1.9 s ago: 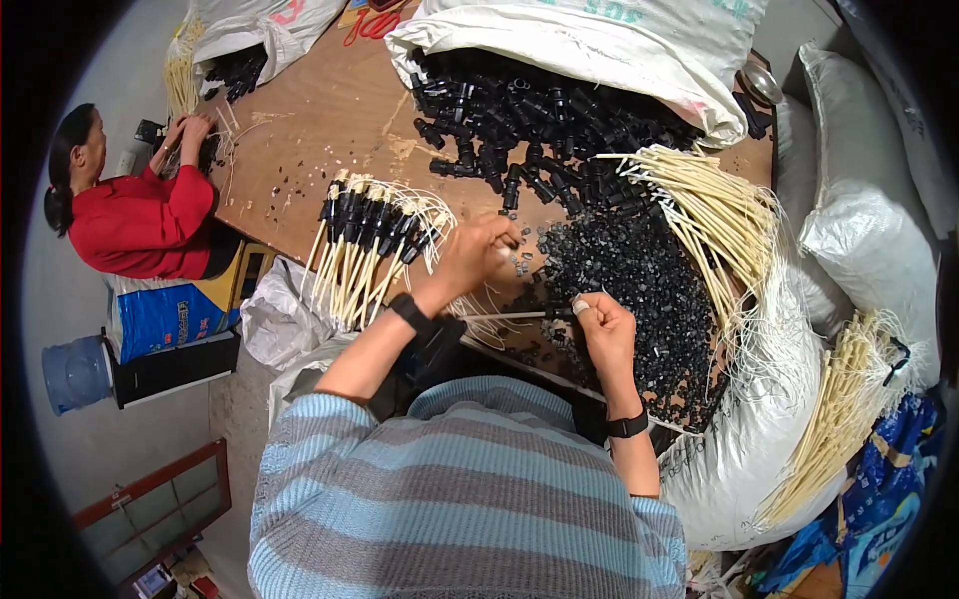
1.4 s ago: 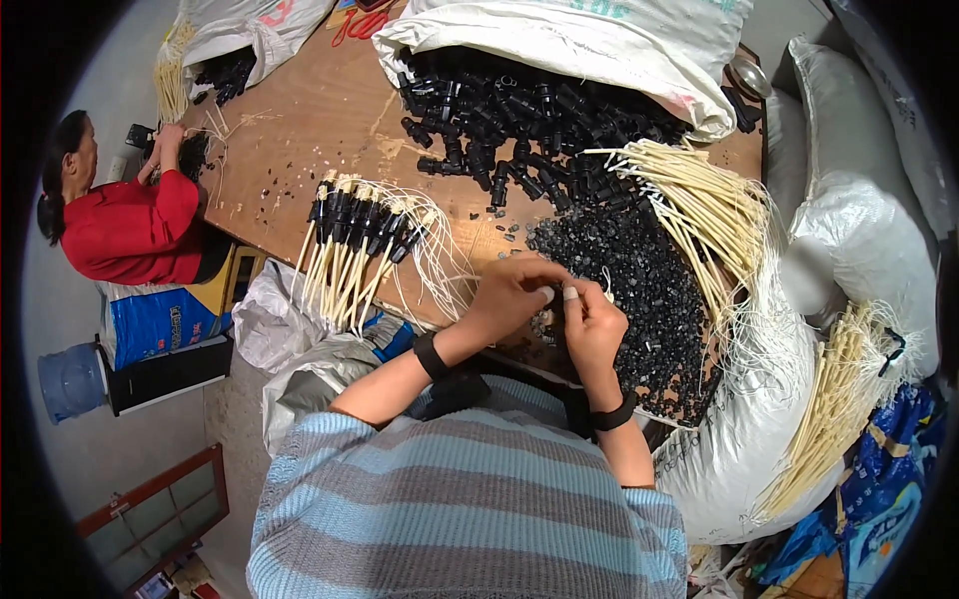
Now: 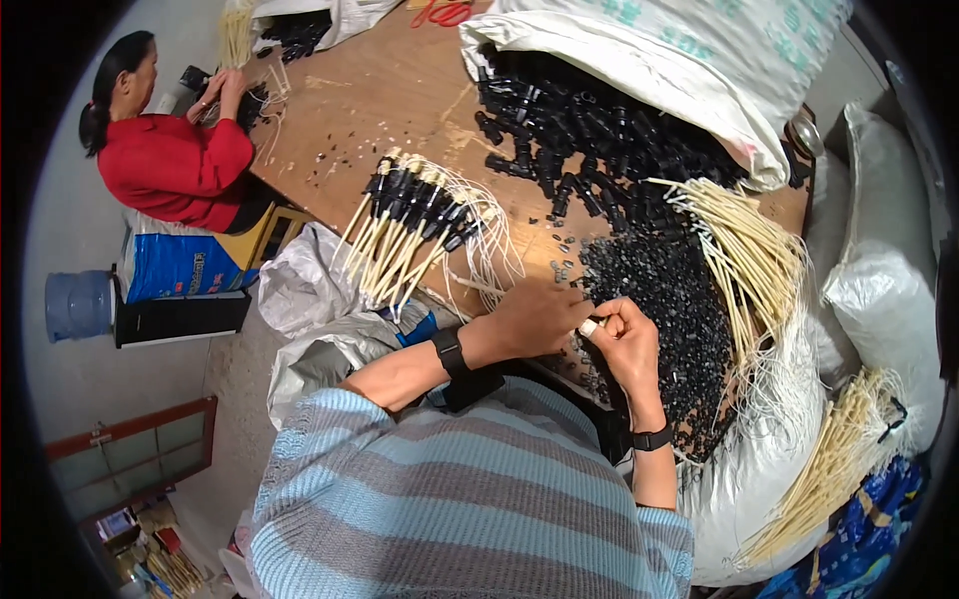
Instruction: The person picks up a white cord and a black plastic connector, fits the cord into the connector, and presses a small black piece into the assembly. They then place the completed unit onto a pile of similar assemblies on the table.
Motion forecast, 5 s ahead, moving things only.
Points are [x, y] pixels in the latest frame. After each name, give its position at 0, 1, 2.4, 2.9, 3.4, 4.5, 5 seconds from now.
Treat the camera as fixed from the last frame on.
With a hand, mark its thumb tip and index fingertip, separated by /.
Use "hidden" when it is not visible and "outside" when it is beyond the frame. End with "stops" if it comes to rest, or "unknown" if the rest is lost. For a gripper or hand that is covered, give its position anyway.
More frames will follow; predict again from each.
cream rod with white cord: hidden [719, 296] [616, 292] [635, 298] [615, 340] [554, 290] [572, 292]
black plastic connector: hidden [541, 178] [562, 266] [555, 247] [569, 301] [576, 301] [588, 296]
left hand: [563, 326]/[583, 310] [543, 213]/[571, 207] [558, 269]/[558, 259] [562, 254]/[576, 237] [562, 296]/[584, 293] [556, 301]/[583, 287] [578, 308]/[600, 289]
right hand: [587, 323]/[595, 316] [717, 314]/[724, 313] [754, 370]/[759, 368] [653, 338]/[652, 325] [626, 348]/[627, 332] [610, 319]/[608, 308] [602, 324]/[600, 319]

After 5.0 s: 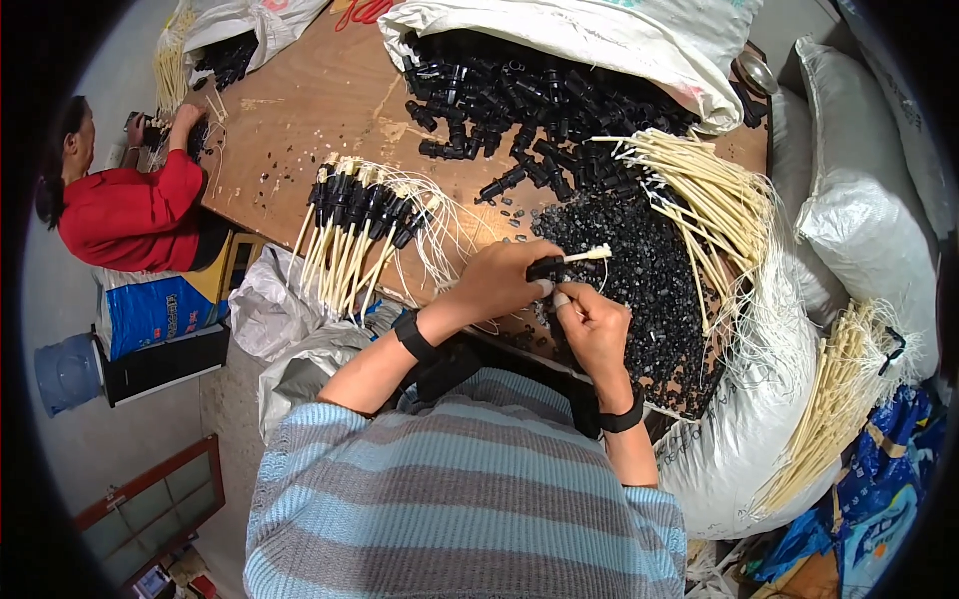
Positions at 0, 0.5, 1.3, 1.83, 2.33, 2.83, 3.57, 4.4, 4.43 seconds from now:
cream rod with white cord: [527, 267] [518, 266] [528, 285] [529, 275] [531, 277] [525, 290] [526, 286] stops
black plastic connector: [545, 268] [545, 277] [538, 284] [535, 267] [550, 277] [553, 292] [566, 293] [546, 278] [546, 278]
left hand: [537, 282]/[556, 259] [521, 277]/[546, 261] [538, 290]/[555, 267] [534, 277]/[543, 262] [533, 272]/[539, 269] [484, 205]/[483, 194] [559, 288]/[581, 279] [534, 266]/[540, 260] [535, 266]/[541, 260]

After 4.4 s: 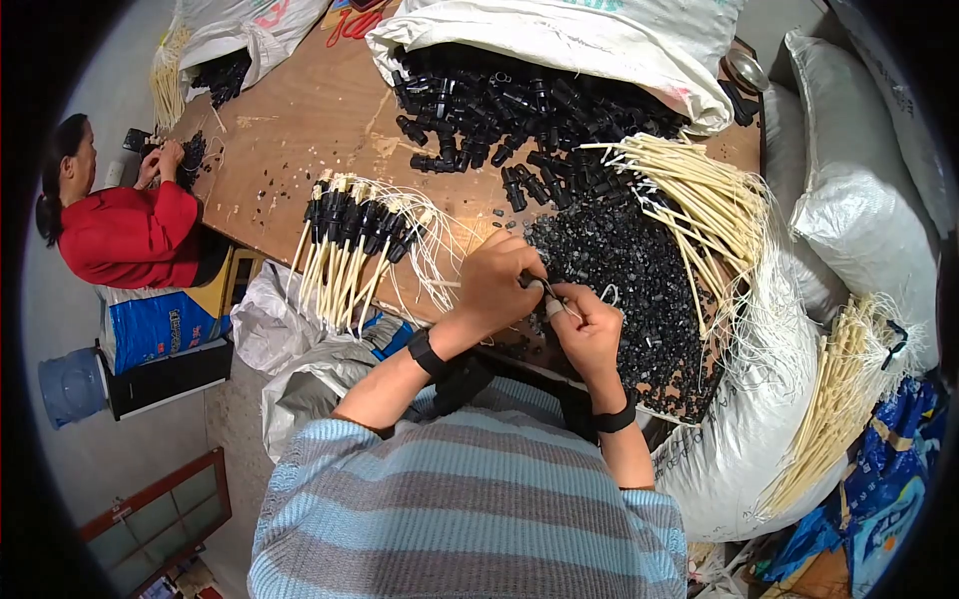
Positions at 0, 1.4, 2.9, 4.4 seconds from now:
cream rod with white cord: [524, 294] [474, 260] [462, 260] hidden
black plastic connector: [539, 288] [510, 250] [509, 253] hidden
left hand: [529, 276]/[534, 270] [497, 265]/[517, 238] [496, 263]/[518, 236] [497, 216]/[509, 192]
right hand: [551, 304]/[553, 292] [646, 311]/[646, 310] [616, 281]/[625, 266] [673, 275]/[679, 268]

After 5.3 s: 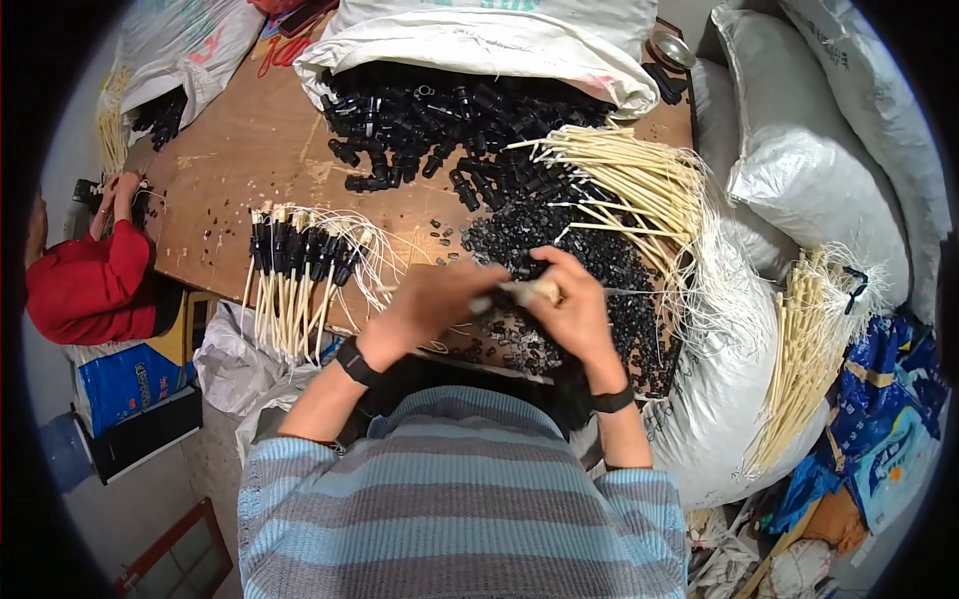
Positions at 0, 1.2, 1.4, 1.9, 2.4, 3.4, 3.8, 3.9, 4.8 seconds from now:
cream rod with white cord: [502, 286] [466, 302] [465, 294] [462, 304] [471, 291] [461, 290] [423, 296] [409, 263] hidden
black plastic connector: [487, 292] [481, 302] [481, 294] [490, 303] [508, 296] [486, 290] [473, 289] [406, 267] hidden
left hand: [473, 289]/[493, 272] [461, 306]/[486, 285] [468, 299]/[482, 284] [425, 225]/[439, 210] [504, 303]/[527, 293] [474, 294]/[490, 274] [458, 305]/[460, 281] [397, 279]/[398, 261] [447, 235]/[462, 212]
right hand: [536, 293]/[545, 292] [493, 305]/[490, 291] [494, 300]/[491, 288] [505, 296]/[502, 292] [513, 287]/[501, 280] [514, 299]/[505, 282] [485, 299]/[490, 274] [499, 283]/[505, 258] [565, 262]/[568, 256]

